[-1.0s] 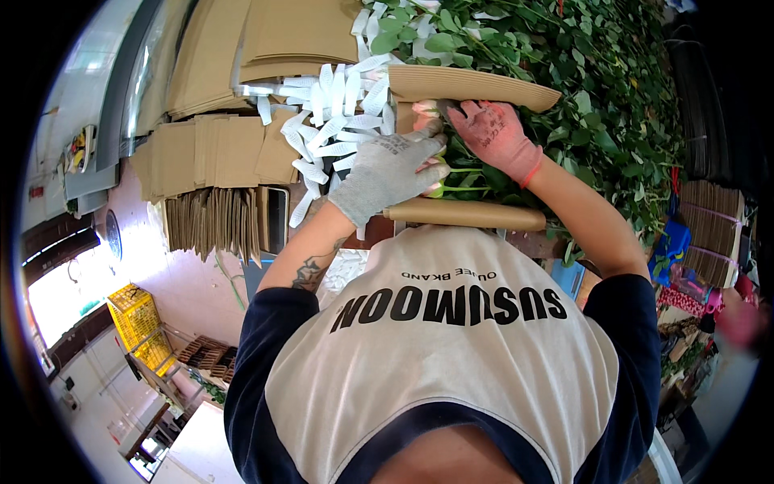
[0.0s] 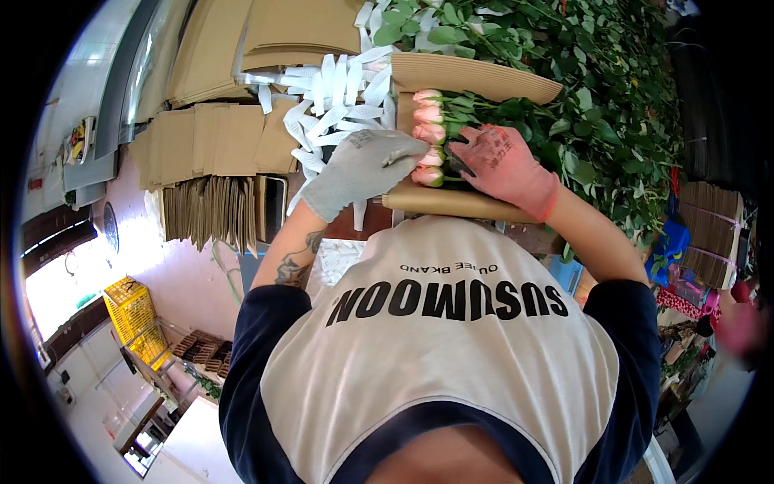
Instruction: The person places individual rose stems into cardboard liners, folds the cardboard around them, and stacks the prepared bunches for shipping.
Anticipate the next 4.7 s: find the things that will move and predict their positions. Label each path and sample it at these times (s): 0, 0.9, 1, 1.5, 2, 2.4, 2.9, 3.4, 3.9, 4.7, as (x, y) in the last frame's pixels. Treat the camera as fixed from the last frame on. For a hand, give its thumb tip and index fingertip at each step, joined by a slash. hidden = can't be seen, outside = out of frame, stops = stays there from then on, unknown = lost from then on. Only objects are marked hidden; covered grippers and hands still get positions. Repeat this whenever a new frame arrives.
large corrugated cardboard wrapper: (466, 139) (458, 205) (457, 190) (465, 141) (471, 139) (458, 145) (455, 148) (462, 160) (462, 160) (470, 147)
small folded cardboard insert: (278, 136) (278, 136) (278, 136) (278, 136) (278, 136) (274, 128) (258, 133) (428, 100) (432, 116) (449, 138)
left hand: (410, 162)/(420, 148) (381, 240)/(379, 261) (385, 235)/(381, 255) (446, 205)/(446, 168) (417, 205)/(425, 183) (291, 150)/(277, 129) (259, 158)/(238, 115) (415, 146)/(427, 116) (420, 119)/(414, 110) (412, 104)/(404, 117)
right hand: (467, 169)/(461, 148) (519, 282)/(509, 239) (528, 251)/(521, 214) (503, 140)/(481, 122) (469, 142)/(454, 109) (466, 146)/(455, 117) (459, 144)/(450, 113) (461, 99)/(444, 84) (446, 108)/(439, 99) (467, 122)/(477, 121)

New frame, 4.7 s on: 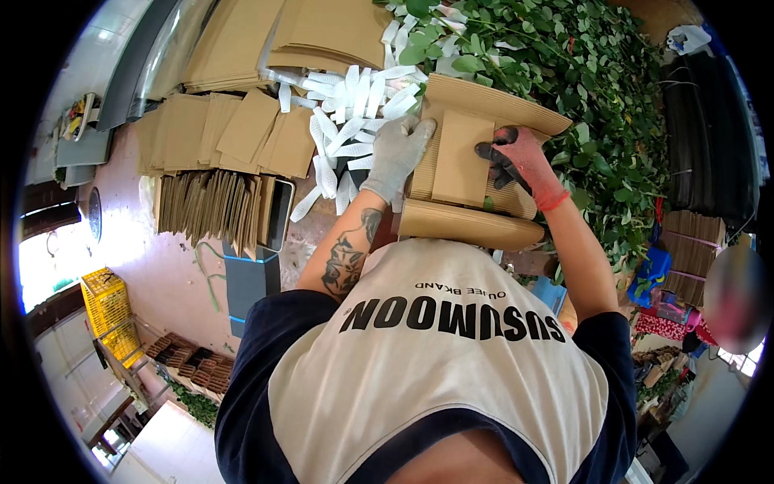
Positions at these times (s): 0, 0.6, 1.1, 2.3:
large corrugated cardboard wrapper: (484, 169) (477, 162) (468, 170) (476, 164)
black stapler: (358, 180) (358, 180) hidden (383, 77)
left hand: (431, 125)/(419, 136) (460, 224)/(459, 177) (353, 193)/(372, 186) (387, 91)/(359, 45)
right hand: (480, 147)/(488, 147) (481, 158)/(487, 131) (471, 170)/(465, 144) (461, 179)/(462, 155)

